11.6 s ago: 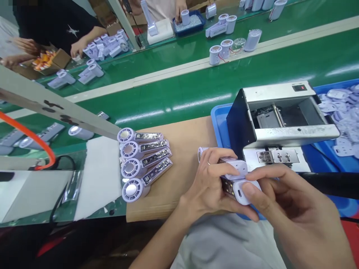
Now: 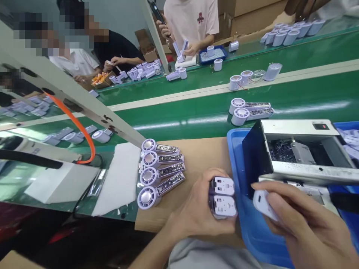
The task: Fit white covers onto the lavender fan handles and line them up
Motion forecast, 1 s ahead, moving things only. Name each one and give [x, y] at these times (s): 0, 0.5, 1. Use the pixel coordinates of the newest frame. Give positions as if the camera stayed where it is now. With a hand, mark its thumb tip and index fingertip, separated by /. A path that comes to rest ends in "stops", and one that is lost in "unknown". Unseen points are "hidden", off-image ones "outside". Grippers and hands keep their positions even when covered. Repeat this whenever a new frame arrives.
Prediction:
pair of lavender handheld fans: [222, 197] [228, 204] [233, 200]
white handle cover: [264, 203] [226, 189] [243, 190]
white handle cover: hidden [255, 197] [278, 208]
left hand: [236, 220]/[228, 181] [247, 232]/[224, 197] [255, 222]/[240, 196]
right hand: [232, 201]/[239, 182] [232, 177]/[228, 178] [262, 201]/[287, 201]

